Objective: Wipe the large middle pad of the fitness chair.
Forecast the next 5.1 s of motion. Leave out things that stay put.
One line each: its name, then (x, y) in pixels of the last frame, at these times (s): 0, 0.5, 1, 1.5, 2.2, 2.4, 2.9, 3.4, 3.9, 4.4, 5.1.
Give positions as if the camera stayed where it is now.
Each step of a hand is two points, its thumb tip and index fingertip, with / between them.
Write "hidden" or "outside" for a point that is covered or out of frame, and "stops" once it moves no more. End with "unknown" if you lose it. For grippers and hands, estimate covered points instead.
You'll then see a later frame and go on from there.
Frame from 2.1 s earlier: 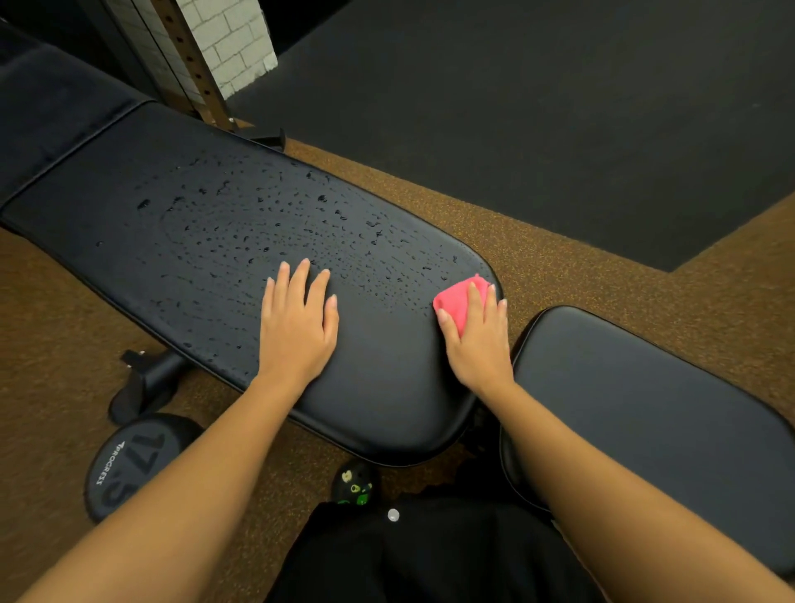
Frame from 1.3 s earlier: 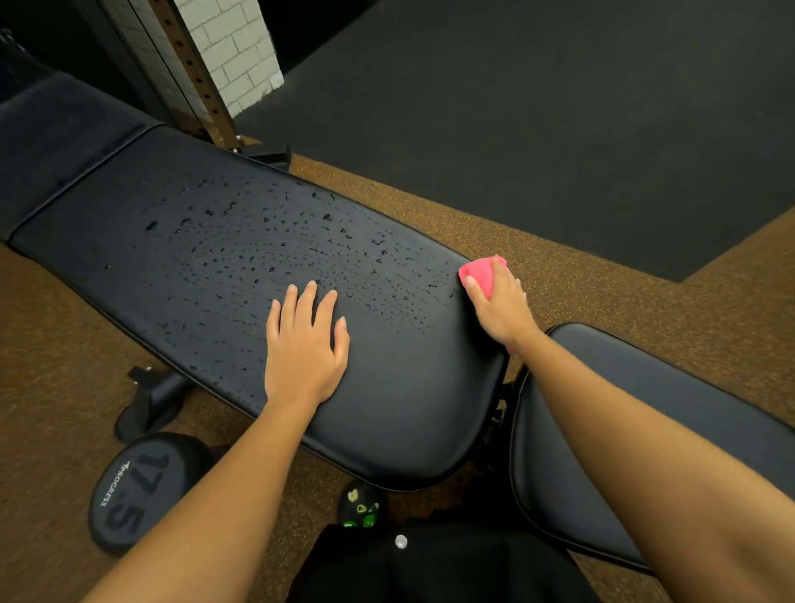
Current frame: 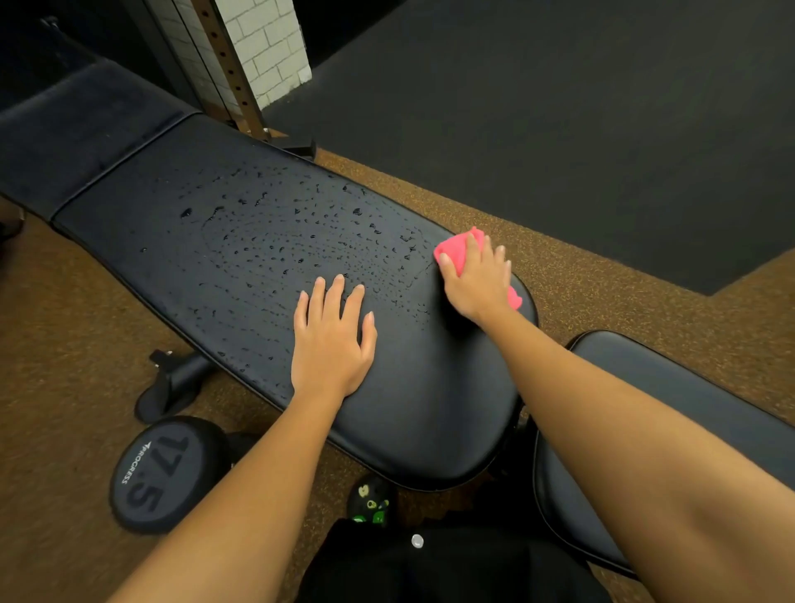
pink cleaning cloth: (470, 260) (477, 257) (461, 276) (421, 312) (442, 275) (423, 279) (414, 275) (326, 303) (312, 347) (292, 374) (317, 379)
left hand: (367, 315)/(353, 292) (366, 316)/(352, 294) (366, 315)/(354, 294) (373, 309)/(347, 285) (371, 309)/(343, 271) (371, 308)/(345, 277) (293, 272)/(282, 248) (241, 262)/(228, 235) stops
right hand: (444, 254)/(474, 232) (453, 248)/(484, 232) (436, 278)/(462, 247) (399, 328)/(407, 281) (418, 286)/(440, 248) (394, 283)/(417, 247) (395, 278)/(414, 248) (305, 316)/(312, 278) (295, 367)/(293, 325) (269, 400)/(264, 350) (308, 400)/(299, 355)

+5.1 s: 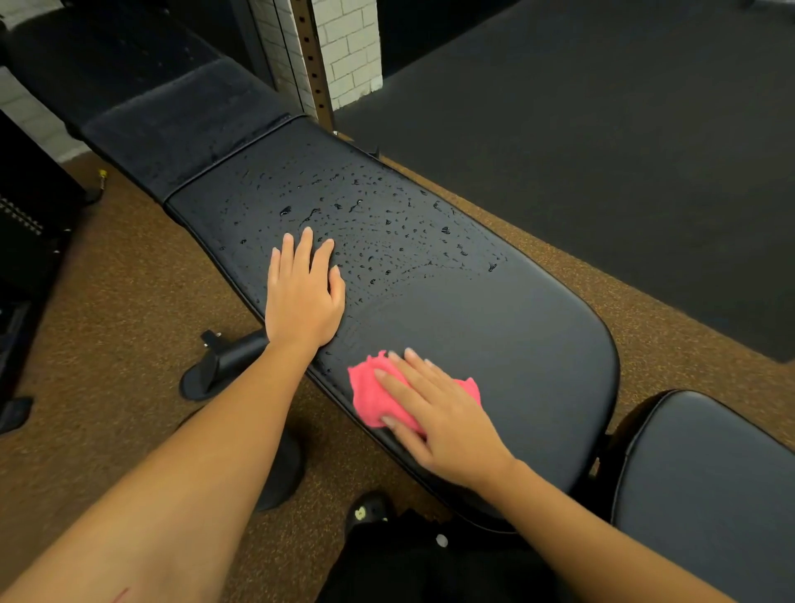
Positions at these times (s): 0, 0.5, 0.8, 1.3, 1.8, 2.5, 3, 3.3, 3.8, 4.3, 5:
pink cleaning cloth: (395, 394) (371, 418) (425, 368) (416, 292) (402, 229) (343, 219) (494, 221) (484, 253) (488, 243) (499, 248) (517, 263)
left hand: (332, 267)/(323, 238) (332, 268)/(323, 238) (328, 266)/(319, 235) (326, 271)/(321, 246) (340, 236)/(396, 243) (363, 221)/(355, 213) (476, 235)/(494, 208) (498, 282)/(514, 263) (499, 254)/(510, 256) (494, 272)/(506, 248) (518, 277)/(528, 277)
right hand: (385, 414)/(379, 366) (355, 435)/(342, 392) (429, 323)/(408, 332) (437, 237)/(398, 246) (414, 180)/(398, 185) (425, 249)/(413, 238) (554, 241)/(540, 257) (543, 255)/(531, 278) (535, 275)/(545, 268) stops

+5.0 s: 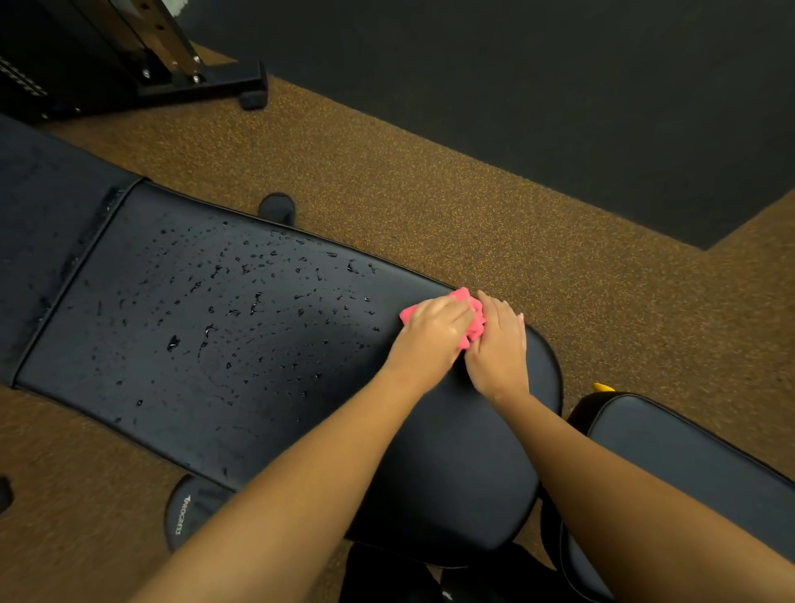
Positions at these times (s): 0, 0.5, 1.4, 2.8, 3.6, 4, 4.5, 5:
pink cleaning cloth: (452, 316) (433, 306) (381, 296) (336, 268) (356, 354) (297, 328) (319, 330) (325, 349)
left hand: (456, 336)/(466, 328) (439, 337)/(444, 315) (378, 325)/(383, 297) (338, 314)/(331, 278) (355, 393)/(366, 345) (307, 368)/(308, 322) (320, 366)/(334, 324) (321, 383)/(340, 339)
right hand: (473, 318)/(480, 293) (476, 316)/(483, 292) (476, 315)/(483, 291) (476, 314)/(483, 292) (429, 323)/(437, 288) stops

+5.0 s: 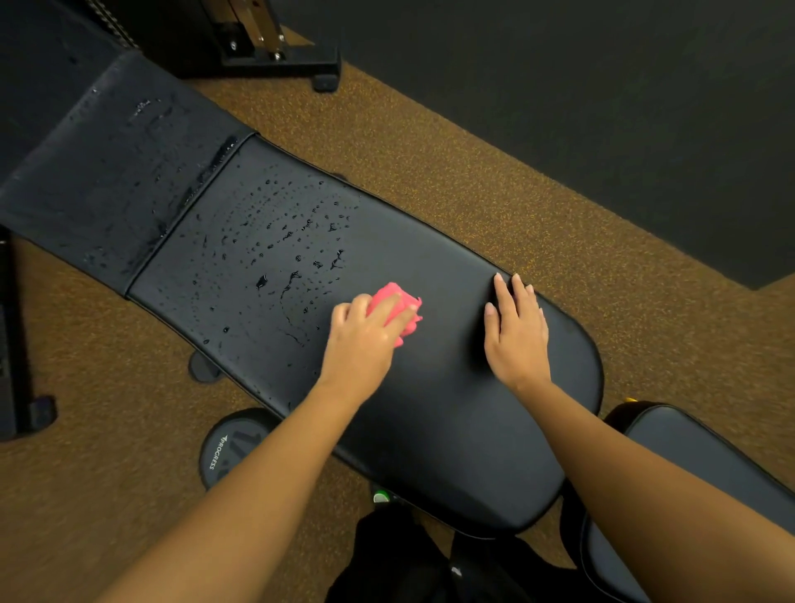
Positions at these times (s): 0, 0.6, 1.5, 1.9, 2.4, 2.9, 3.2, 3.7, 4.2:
pink cleaning cloth: (391, 312) (391, 345) (328, 354) (291, 324) (364, 432) (296, 369) (301, 381) (237, 356) (284, 336)
left hand: (381, 343)/(407, 304) (391, 377)/(412, 341) (341, 396)/(344, 348) (298, 357)/(302, 317) (371, 478)/(380, 425) (310, 415)/(307, 363) (301, 421)/(307, 371) (236, 353)/(226, 331) (211, 320)/(270, 302)
right hand: (492, 305)/(501, 274) (485, 299)/(500, 272) (386, 308)/(388, 272) (386, 309)/(388, 274) (385, 309)/(388, 273) (385, 309)/(388, 273) (385, 309)/(388, 273) (320, 327)/(331, 284) (255, 377)/(273, 337)

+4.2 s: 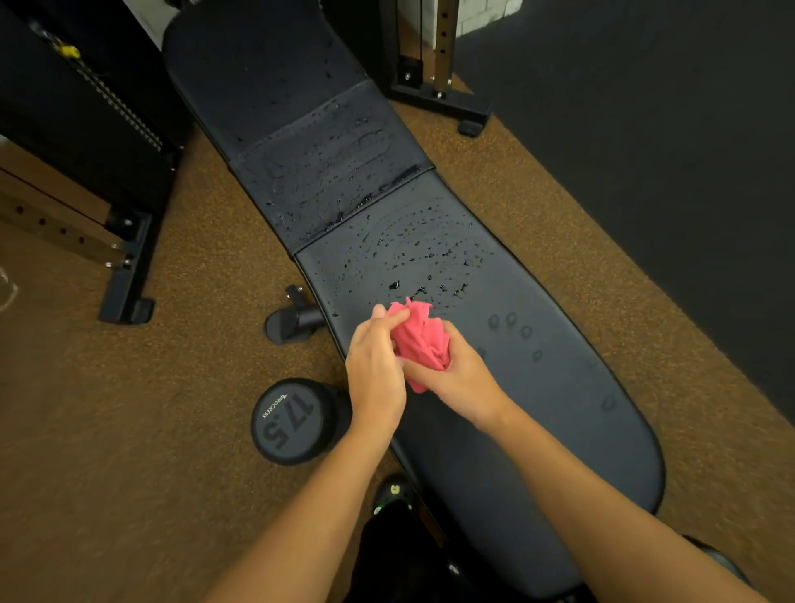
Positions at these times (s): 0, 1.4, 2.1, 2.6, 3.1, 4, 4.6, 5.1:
pink cleaning cloth: (420, 339) (428, 288) (485, 259) (529, 315) (503, 336) (623, 401) (604, 377) (576, 344)
left hand: (382, 307)/(415, 307) (379, 270)/(368, 237) (381, 269)/(368, 237) (389, 267)/(380, 235) (422, 279)/(417, 246) (396, 271)/(389, 239) (392, 273)/(389, 242) (323, 272)/(310, 242)
right hand: (388, 362)/(405, 335) (432, 302)/(436, 271) (485, 263)/(503, 237) (524, 319)/(559, 298) (488, 341)/(526, 319) (628, 402)/(661, 414) (601, 377)/(631, 374) (564, 340)/(601, 337)

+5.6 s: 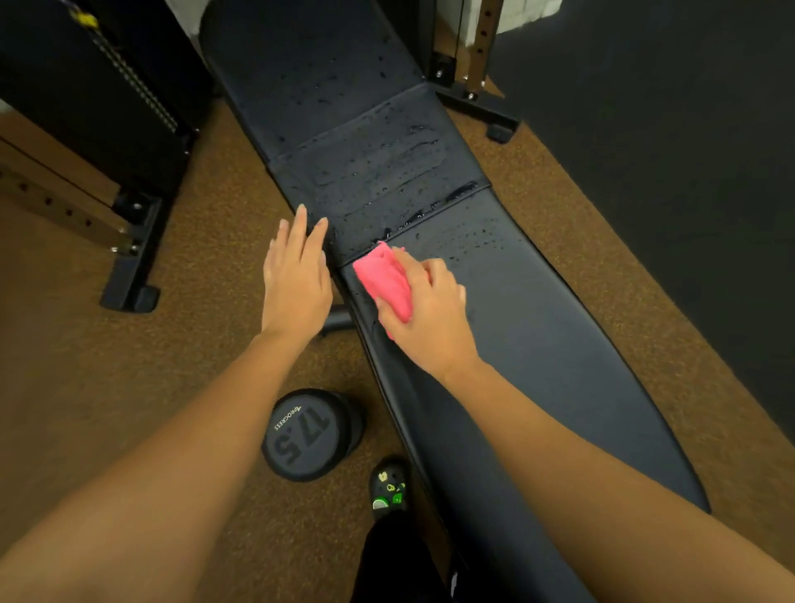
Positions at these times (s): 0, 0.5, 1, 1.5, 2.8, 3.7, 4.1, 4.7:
pink cleaning cloth: (385, 281) (368, 319) (370, 309) (377, 292) (427, 321) (478, 303) (458, 254) (464, 226)
left hand: (318, 254)/(318, 219) (336, 228)/(329, 192) (337, 232)/(333, 195) (339, 233)/(331, 197) (339, 232)/(332, 199) (337, 229)/(332, 195) (453, 228)/(456, 218) (456, 244)/(467, 210)
right hand: (380, 297)/(397, 247) (364, 340)/(372, 302) (365, 318)/(370, 284) (374, 295)/(375, 265) (423, 325)/(427, 296) (474, 295)/(492, 274) (469, 244)/(446, 247) (529, 246)/(542, 233)

